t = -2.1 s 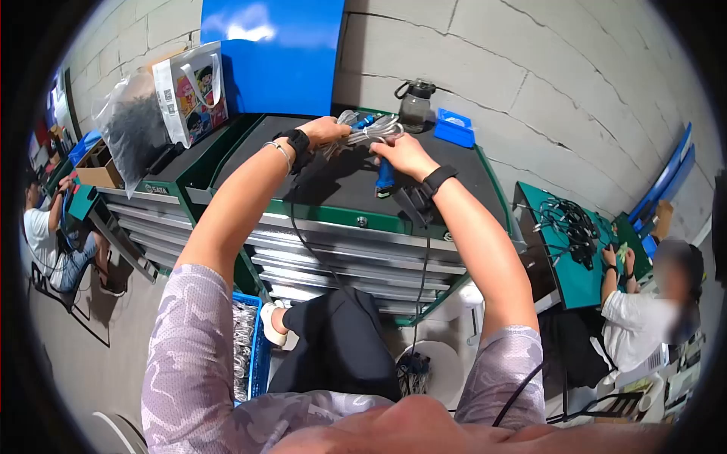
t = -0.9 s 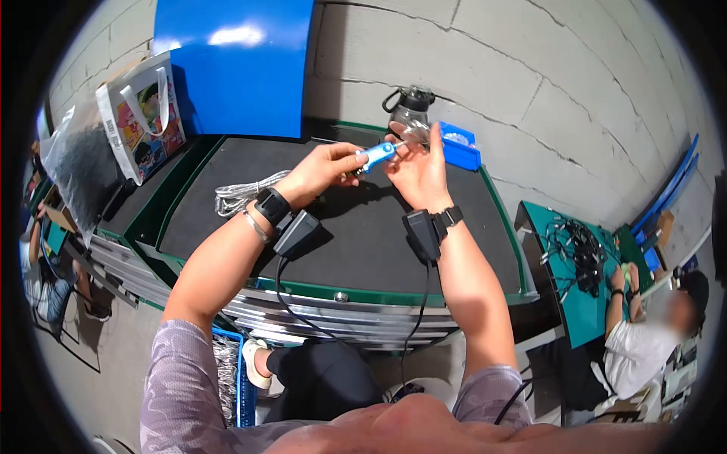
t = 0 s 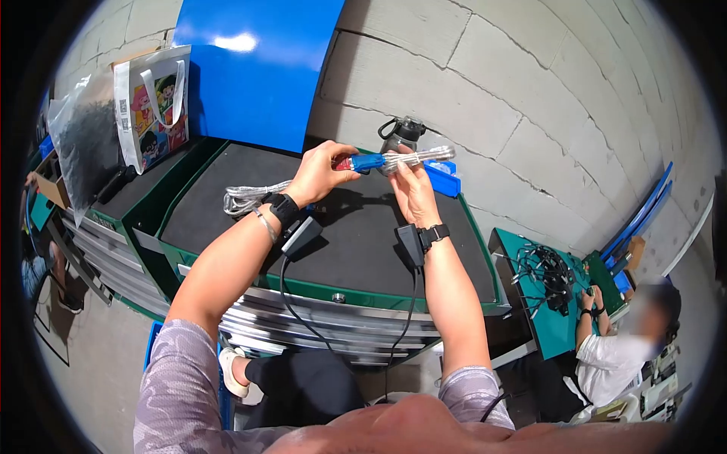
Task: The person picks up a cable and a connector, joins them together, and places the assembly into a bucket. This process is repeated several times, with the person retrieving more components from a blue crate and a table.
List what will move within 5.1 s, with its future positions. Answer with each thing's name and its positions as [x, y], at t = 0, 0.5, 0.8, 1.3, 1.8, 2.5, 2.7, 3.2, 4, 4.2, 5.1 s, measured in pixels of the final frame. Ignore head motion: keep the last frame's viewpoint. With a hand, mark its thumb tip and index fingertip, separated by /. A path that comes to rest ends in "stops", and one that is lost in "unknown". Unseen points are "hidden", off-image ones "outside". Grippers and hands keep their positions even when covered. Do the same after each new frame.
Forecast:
coiled silver cable with blue adapter: [386, 161] [387, 166] [387, 168] [389, 174] [389, 175] [405, 167] [402, 167] [395, 171] [389, 171] [390, 170] [393, 157]
small red terminal connector: [343, 165] [347, 163] [350, 165] [351, 173] [349, 173] [355, 158] [359, 162] [355, 168] [351, 171] [352, 175] [359, 176]
left hand: [356, 176]/[353, 152] [359, 177]/[358, 150] [360, 179]/[363, 153] [357, 182]/[357, 158] [356, 185]/[357, 161] [359, 171]/[359, 147] [362, 176]/[362, 151] [358, 178]/[361, 155] [355, 181]/[356, 155] [356, 183]/[355, 157] [358, 160]/[370, 178]
right hand: [397, 164]/[398, 148] [386, 167]/[383, 150] [380, 171]/[376, 160] [371, 176]/[370, 162] [373, 177]/[371, 163] [402, 169]/[394, 153] [398, 171]/[391, 154] [383, 173]/[380, 157] [369, 175]/[370, 160] [367, 175]/[369, 164] [391, 162]/[377, 150]

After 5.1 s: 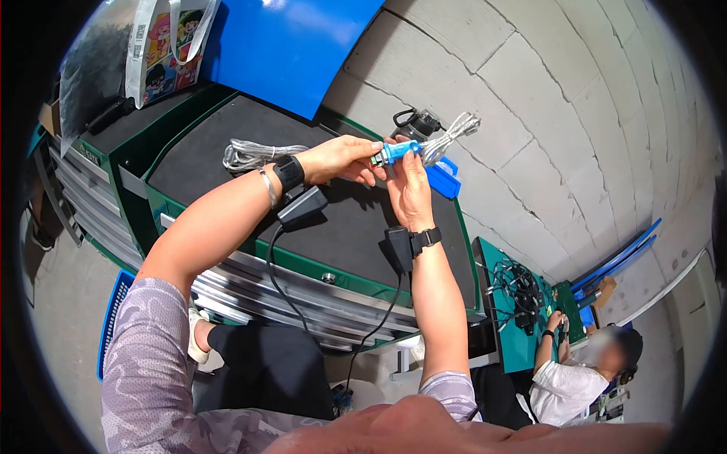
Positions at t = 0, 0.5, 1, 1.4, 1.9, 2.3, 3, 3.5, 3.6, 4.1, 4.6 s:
coiled silver cable with blue adapter: [416, 148] [414, 148] [412, 149] [412, 150] [411, 168] [408, 176] [398, 196] [392, 198] stops
coiled silver cable with blue adapter: [270, 150] [270, 150] [270, 150] [270, 150] [270, 150] [310, 159] [351, 91] [402, 159] [412, 157] [422, 169] [414, 164]
small red terminal connector: [377, 158] [375, 156] [375, 156] [374, 157] [385, 172] [402, 179] [384, 202] stops
left hand: [381, 141]/[387, 163] [372, 130]/[375, 153] [379, 154]/[375, 163] [379, 159]/[372, 167] [363, 120]/[361, 123] [323, 152]/[318, 140] [369, 110]/[371, 80] [373, 169]/[400, 151] [375, 153]/[384, 135] [375, 171]/[377, 148] [373, 165]/[378, 141]
right hand: [413, 151]/[398, 136] [414, 150]/[400, 138] [411, 151]/[398, 138] [406, 151]/[394, 139] [410, 163]/[397, 163] [413, 165]/[403, 170] [400, 171]/[398, 190] [406, 155]/[393, 153] [414, 154]/[404, 152] [422, 153]/[411, 145] [398, 162]/[396, 149]

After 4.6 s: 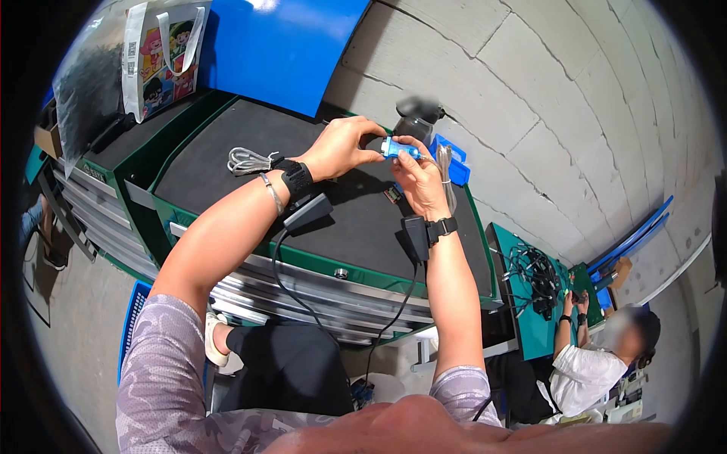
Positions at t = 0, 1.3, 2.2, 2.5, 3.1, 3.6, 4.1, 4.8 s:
left hand: [378, 157]/[381, 132] [379, 156]/[385, 131] [378, 157]/[380, 131] [378, 155]/[381, 129] [386, 144]/[376, 167] [386, 138]/[380, 168] [386, 148]/[382, 164] [385, 151]/[382, 162]
right hand: [403, 152]/[400, 139] [414, 150]/[412, 136] [404, 151]/[404, 136] [403, 147]/[403, 134] [402, 144]/[394, 147] [412, 140]/[396, 148] [420, 141]/[410, 157] [418, 141]/[407, 159]

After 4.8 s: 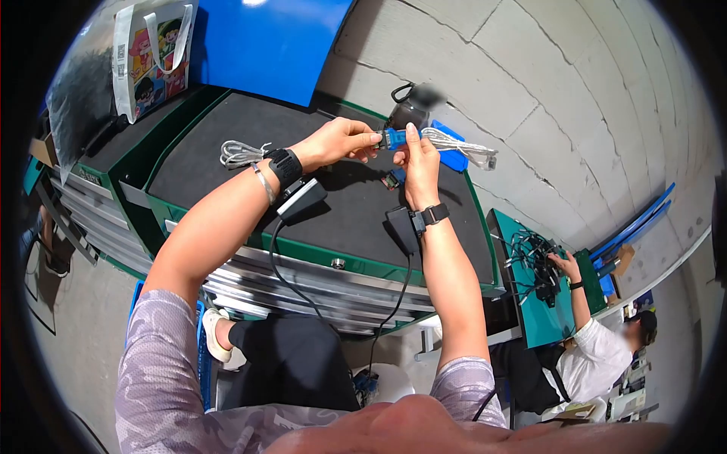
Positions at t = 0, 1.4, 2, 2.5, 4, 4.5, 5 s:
coiled silver cable with blue adapter: [418, 137] [401, 126] [411, 141] [411, 143] [424, 157] hidden hidden
coiled silver cable with blue adapter: [247, 155] [247, 155] [247, 155] [247, 155] [379, 146] [412, 129] [400, 141]
small black and green terminal connector: hidden hidden hidden hidden [400, 158] [370, 125] [359, 140]
left hand: [379, 137]/[376, 149] [351, 101]/[349, 122] [362, 125]/[358, 147] [367, 129]/[362, 149] [396, 170]/[406, 155] [383, 137]/[379, 110] [368, 148]/[375, 118]
right hand: [413, 126]/[403, 145] [430, 126]/[416, 128] [435, 125]/[427, 134] [434, 128]/[425, 138] [405, 127]/[359, 140] [402, 136]/[403, 117] [414, 126]/[397, 125]

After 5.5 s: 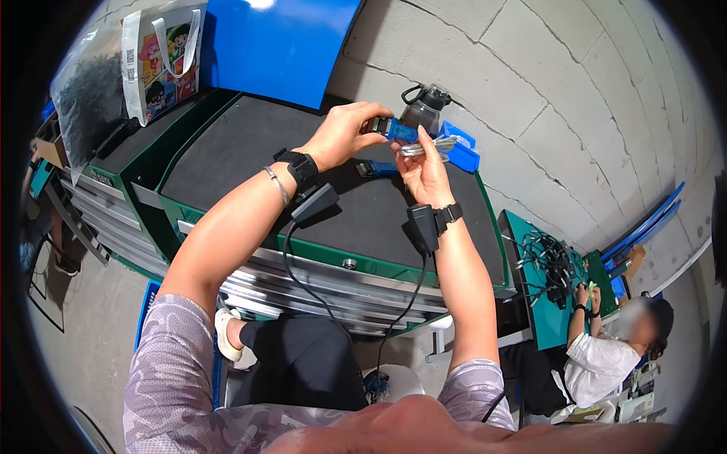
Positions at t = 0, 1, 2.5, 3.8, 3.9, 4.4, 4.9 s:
coiled silver cable with blue adapter: [413, 138] [428, 138] [416, 139] [410, 132] [411, 132] [414, 140] [406, 146]
small black and green terminal connector: [376, 125] [373, 114] [376, 129] [370, 139] [371, 140] [366, 168] [374, 194]
left hand: [381, 139]/[389, 114] [383, 129]/[384, 103] [382, 143]/[388, 113] [380, 119]/[375, 152] [382, 122]/[376, 152] [390, 123]/[385, 132] [392, 153]/[385, 146]
right hand: [422, 129]/[411, 133] [437, 129]/[427, 132] [427, 127]/[412, 132] [437, 126]/[420, 128] [440, 127]/[421, 128] [437, 124]/[412, 126] [406, 131]/[396, 142]

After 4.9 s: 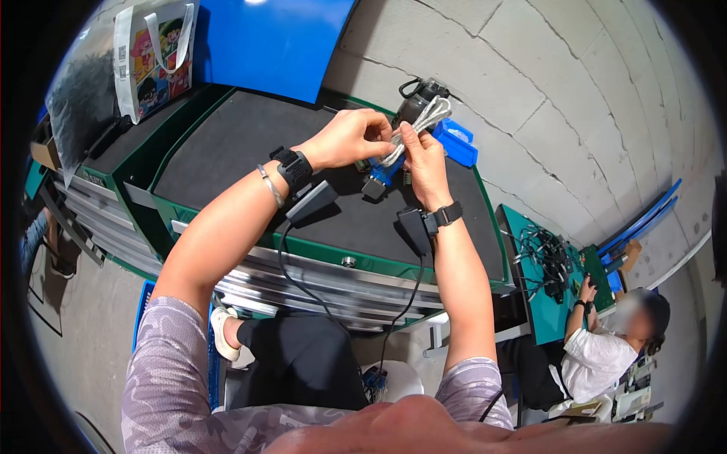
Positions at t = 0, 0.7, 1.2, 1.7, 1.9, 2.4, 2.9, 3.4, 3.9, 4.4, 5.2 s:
coiled silver cable with blue adapter: [388, 168] [388, 168] [388, 168] [388, 168] [388, 168] [388, 168] [388, 168] [388, 168] [388, 168] [388, 168] [385, 190]
coiled silver cable with blue adapter: [406, 141] [397, 146] [412, 141] [402, 135] [402, 133] [402, 131] [398, 152] [392, 160] [390, 149] [390, 157] [389, 163]
small red terminal connector: [361, 169] [361, 169] [361, 169] [361, 169] [361, 169] [361, 169] [361, 169] [361, 169] [361, 169] [361, 169] [353, 197]
small black and green terminal connector: [373, 190] [378, 202] [363, 164] [361, 126] [360, 122] [360, 123] [358, 149] [352, 159] [351, 140] [352, 154] hidden
left hand: [391, 147]/[383, 140] [387, 141]/[379, 145] [386, 120]/[385, 132] [372, 147]/[374, 120] [371, 141]/[377, 112] [373, 137]/[368, 112] [364, 163]/[360, 141] [356, 175]/[355, 152] [365, 156]/[358, 145] [365, 177]/[356, 149] [366, 180]/[357, 156]
right hand: [405, 125]/[394, 136] [396, 130]/[392, 149] [430, 126]/[417, 131] [425, 124]/[405, 132] [432, 122]/[411, 126] [444, 123]/[431, 128] [438, 148]/[445, 143] [421, 155]/[423, 148] [428, 156]/[439, 151] [411, 154]/[422, 136] [412, 164]/[413, 176]

